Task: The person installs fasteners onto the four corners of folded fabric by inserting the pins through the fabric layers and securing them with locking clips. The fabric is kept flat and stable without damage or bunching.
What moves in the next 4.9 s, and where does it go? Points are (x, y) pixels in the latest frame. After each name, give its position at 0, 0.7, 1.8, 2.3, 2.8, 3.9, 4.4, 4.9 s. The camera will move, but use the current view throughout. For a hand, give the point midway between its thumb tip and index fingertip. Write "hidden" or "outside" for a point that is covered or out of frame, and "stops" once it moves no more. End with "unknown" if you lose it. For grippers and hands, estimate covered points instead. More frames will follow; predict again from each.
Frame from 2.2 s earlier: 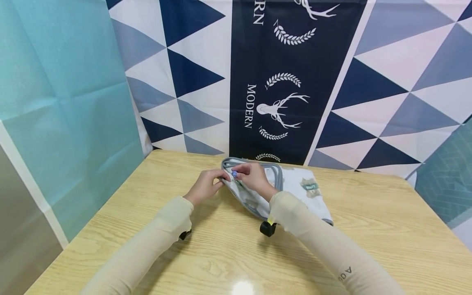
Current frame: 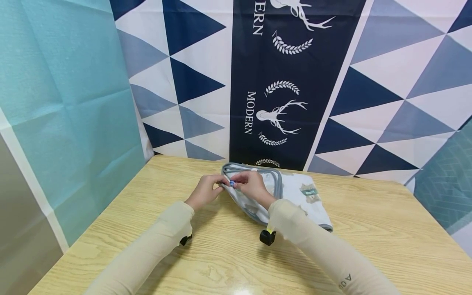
small blue fastener: (232, 184) (228, 192) hidden hidden hidden (225, 206) hidden hidden
left hand: (235, 187) (230, 193) (235, 208) (269, 174) (278, 172) (250, 188) (226, 205) (241, 187)
right hand: (240, 182) (283, 186) (319, 217) stops

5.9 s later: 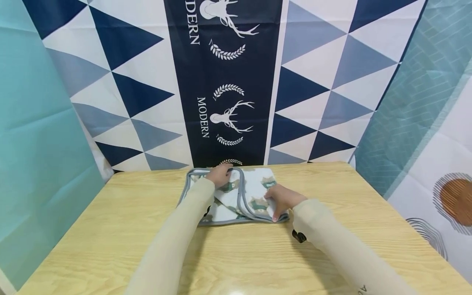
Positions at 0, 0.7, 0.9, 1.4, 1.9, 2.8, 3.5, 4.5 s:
left hand: (239, 169) (238, 175) (233, 175) (205, 187) (186, 197) (234, 163) (242, 167) (206, 172)

